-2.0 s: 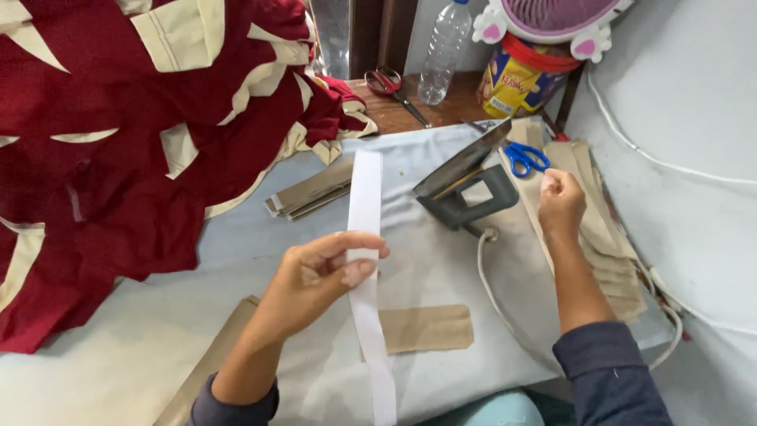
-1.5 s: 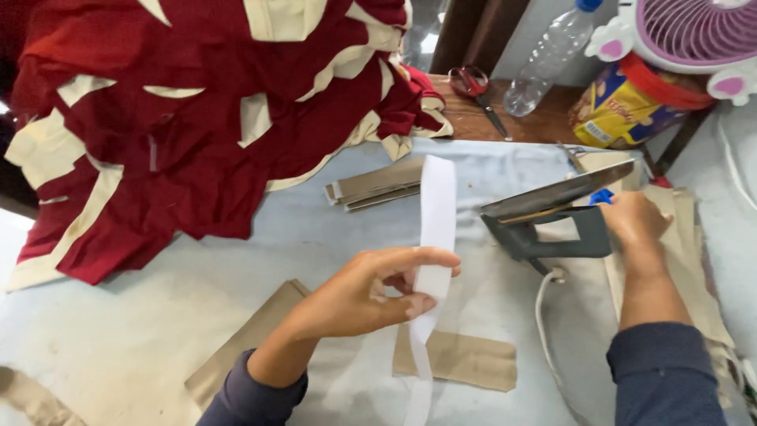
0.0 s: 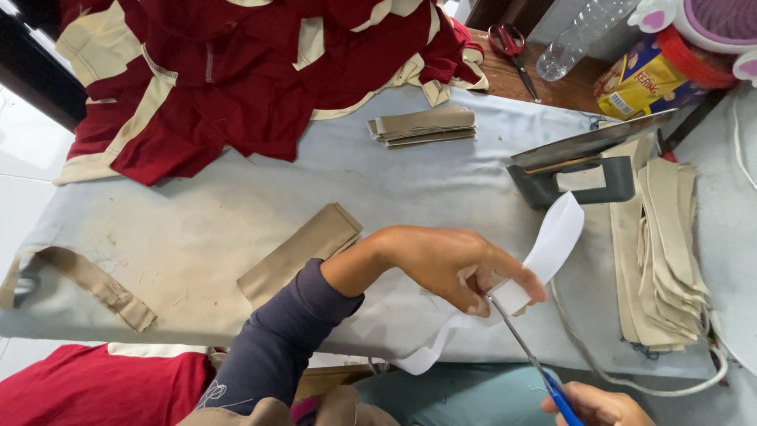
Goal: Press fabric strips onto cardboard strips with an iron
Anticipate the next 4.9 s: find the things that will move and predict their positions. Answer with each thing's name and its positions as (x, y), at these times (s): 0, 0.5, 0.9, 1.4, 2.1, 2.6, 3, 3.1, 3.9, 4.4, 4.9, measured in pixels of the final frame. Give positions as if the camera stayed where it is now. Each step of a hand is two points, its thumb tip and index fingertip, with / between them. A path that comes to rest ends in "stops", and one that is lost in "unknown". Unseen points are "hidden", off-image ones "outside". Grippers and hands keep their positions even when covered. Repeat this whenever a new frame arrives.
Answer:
blue-handled scissors: (535, 362) (535, 364) (650, 306) (619, 250) (637, 249) (637, 249) (637, 249) (637, 249) (637, 249) (620, 265) (637, 325)
bunch of white interfacing strips: (548, 251) (550, 247) (504, 196) (519, 183) (554, 156) (548, 172) (591, 227) (602, 252) (548, 283) (525, 240) (515, 224)
long white interfacing tape: (438, 342) (437, 346) (454, 314) (483, 313) hidden hidden hidden hidden hidden hidden hidden
left hand: (480, 309)/(541, 302) (484, 316)/(540, 305) (481, 276)/(538, 241) (503, 271)/(559, 230) (569, 229)/(588, 198) (549, 227)/(562, 217) (562, 276)/(556, 286) (567, 307)/(559, 313) (560, 280)/(557, 292) (534, 227)/(538, 234) (525, 212)/(530, 229)
right hand: (562, 411)/(543, 408) (562, 421)/(547, 409) (639, 355)/(629, 350) (609, 286)/(611, 268) unknown

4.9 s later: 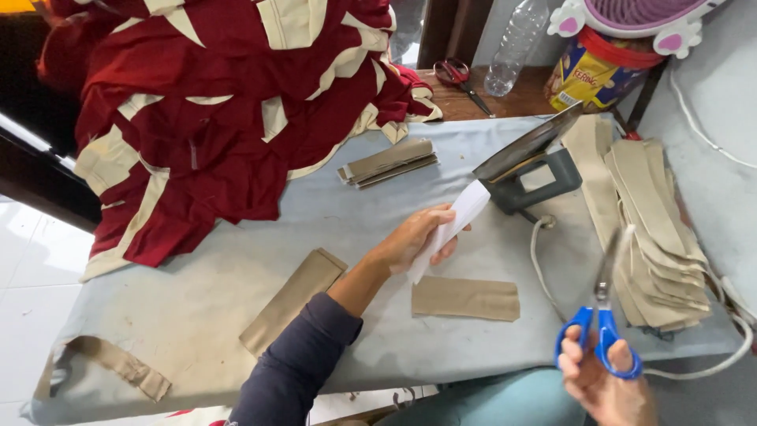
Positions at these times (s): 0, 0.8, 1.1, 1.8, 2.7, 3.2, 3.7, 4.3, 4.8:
blue-handled scissors: (602, 302) (477, 301) (482, 299) (501, 299) (566, 292) (563, 299) (555, 297) (523, 293) (496, 295)
bunch of white interfacing strips: (450, 228) (444, 220) (451, 226) (453, 246) (477, 321) (467, 320) (522, 282) (461, 210) (459, 213)
left hand: (453, 216)/(467, 230) (445, 213)/(448, 227) (452, 218)/(459, 230) (459, 244)/(443, 258) (486, 316)/(489, 320) (495, 314)/(507, 326) (517, 294)/(514, 304) (445, 221)/(446, 227) (439, 220)/(448, 233)
right hand: (618, 345)/(573, 331) (510, 348)/(455, 346) (515, 344)/(458, 345) (539, 344)/(481, 353) (514, 319)/(524, 308) (514, 326)/(517, 318) (512, 326)/(510, 289) (519, 333)/(485, 323) (523, 344)/(464, 342)

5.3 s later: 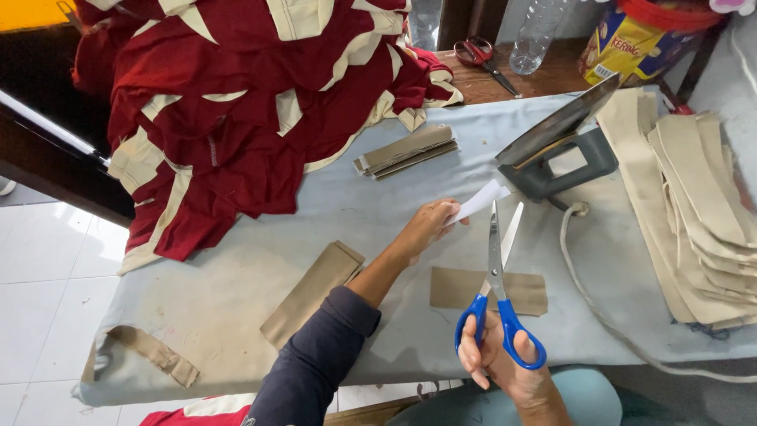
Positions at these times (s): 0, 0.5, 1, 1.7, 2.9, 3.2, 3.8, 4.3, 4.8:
blue-handled scissors: (494, 282) (499, 281) (500, 282) (497, 282) (520, 283) (629, 264) (631, 145) (600, 141) (600, 141)
bunch of white interfacing strips: (472, 205) (474, 205) (474, 201) (474, 201) (478, 222) (405, 161) (326, 147) (336, 159) (354, 169)
left hand: (455, 209)/(466, 225) (456, 209)/(467, 226) (451, 204)/(459, 219) (452, 204)/(460, 216) (466, 213)/(458, 230) (400, 175)/(400, 169) (334, 157)/(325, 156) (342, 173)/(330, 158) (349, 186)/(337, 170)
right hand: (522, 331)/(465, 329) (519, 327)/(465, 327) (522, 326)/(468, 328) (519, 325)/(467, 329) (529, 324)/(497, 333) (593, 311)/(576, 295) (635, 190)/(639, 204) (631, 226)/(630, 216) (503, 232)/(501, 217)

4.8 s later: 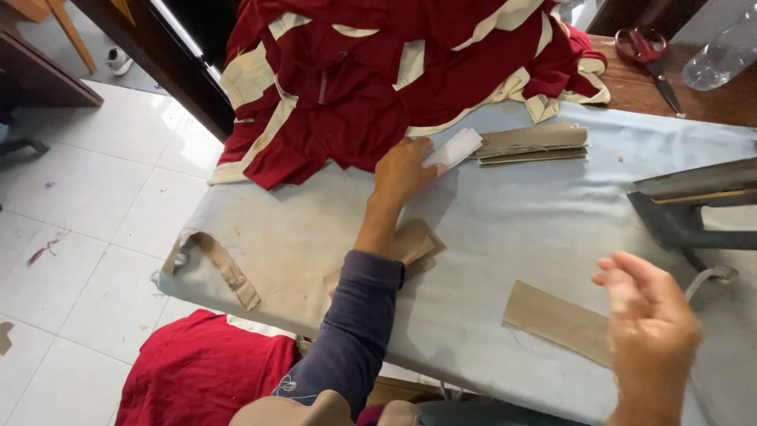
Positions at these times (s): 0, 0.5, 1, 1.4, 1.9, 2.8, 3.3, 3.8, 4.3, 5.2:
bunch of white interfacing strips: (448, 153) (422, 144) (423, 148) (425, 149) (427, 152) (417, 151) stops
single white interfacing strip: hidden hidden hidden hidden hidden (557, 254) (590, 305) (568, 304) (559, 308) (549, 319)
left hand: (438, 170)/(429, 147) (404, 169)/(402, 146) (413, 169)/(404, 151) (416, 174)/(410, 154) (418, 172)/(417, 150) (538, 262)/(551, 249) (541, 279)/(564, 282) (524, 281)/(537, 276) (512, 279)/(503, 281) (501, 294)/(489, 292)
right hand: (614, 280)/(615, 262) (585, 310)/(605, 286) (582, 307)/(600, 286) (582, 306)/(599, 288) (582, 307)/(596, 288) (594, 280)/(589, 260) (675, 322)/(612, 322) (629, 322)/(624, 325) (624, 333)/(621, 344) (612, 344)/(614, 357)

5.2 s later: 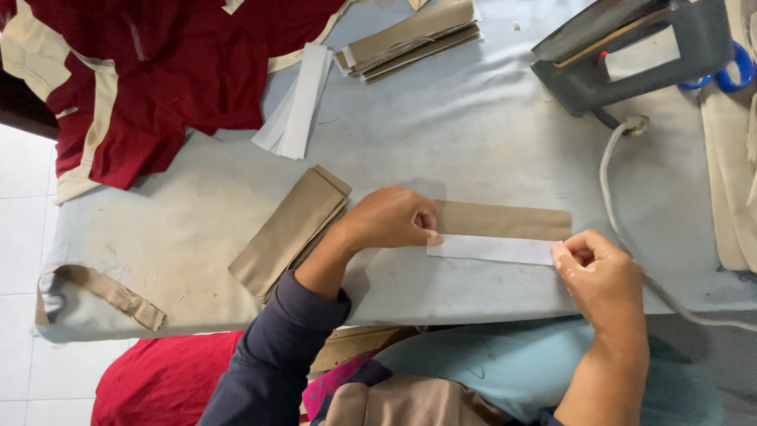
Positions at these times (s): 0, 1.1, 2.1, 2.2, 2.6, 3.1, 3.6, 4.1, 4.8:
single white interfacing strip: (492, 248) (494, 245) (496, 243) (497, 244) (497, 245) (495, 244) (496, 245) (502, 246) (513, 256)
left hand: (436, 241)/(425, 241) (431, 225)/(424, 230) (429, 229)/(424, 233) (429, 229)/(424, 233) (430, 229)/(424, 232) (429, 230)/(424, 234) (429, 230)/(423, 234) (430, 231)/(419, 233) (437, 201)/(432, 200)
right hand: (558, 253)/(562, 264) (563, 253)/(563, 265) (563, 246)/(568, 257) (563, 246)/(568, 257) (564, 248)/(567, 259) (562, 247)/(567, 258) (564, 248)/(568, 259) (612, 223)/(628, 219) (578, 252)/(585, 242)

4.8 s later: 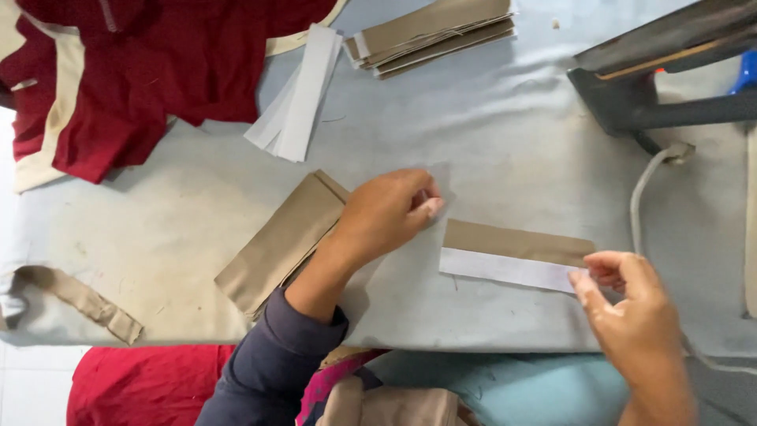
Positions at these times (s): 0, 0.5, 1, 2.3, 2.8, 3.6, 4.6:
single white interfacing strip: (512, 271) (566, 296) (599, 334) (563, 337) (564, 317) (544, 326) (513, 307)
tan fabric rectangle: (518, 245) (491, 221) (486, 223) (506, 235) (507, 234) (417, 287) (415, 290)
left hand: (438, 211)/(432, 209) (431, 194)/(432, 188) (430, 196)/(432, 185) (479, 276)/(471, 253) (484, 241)/(479, 247) (345, 311)/(372, 298) (342, 317)/(336, 280)
right hand: (583, 275)/(591, 265) (627, 304)/(639, 300) (655, 308)/(661, 299) (604, 291)/(601, 285) (591, 262)/(591, 260) (552, 276)/(538, 270) (496, 273)/(504, 278)

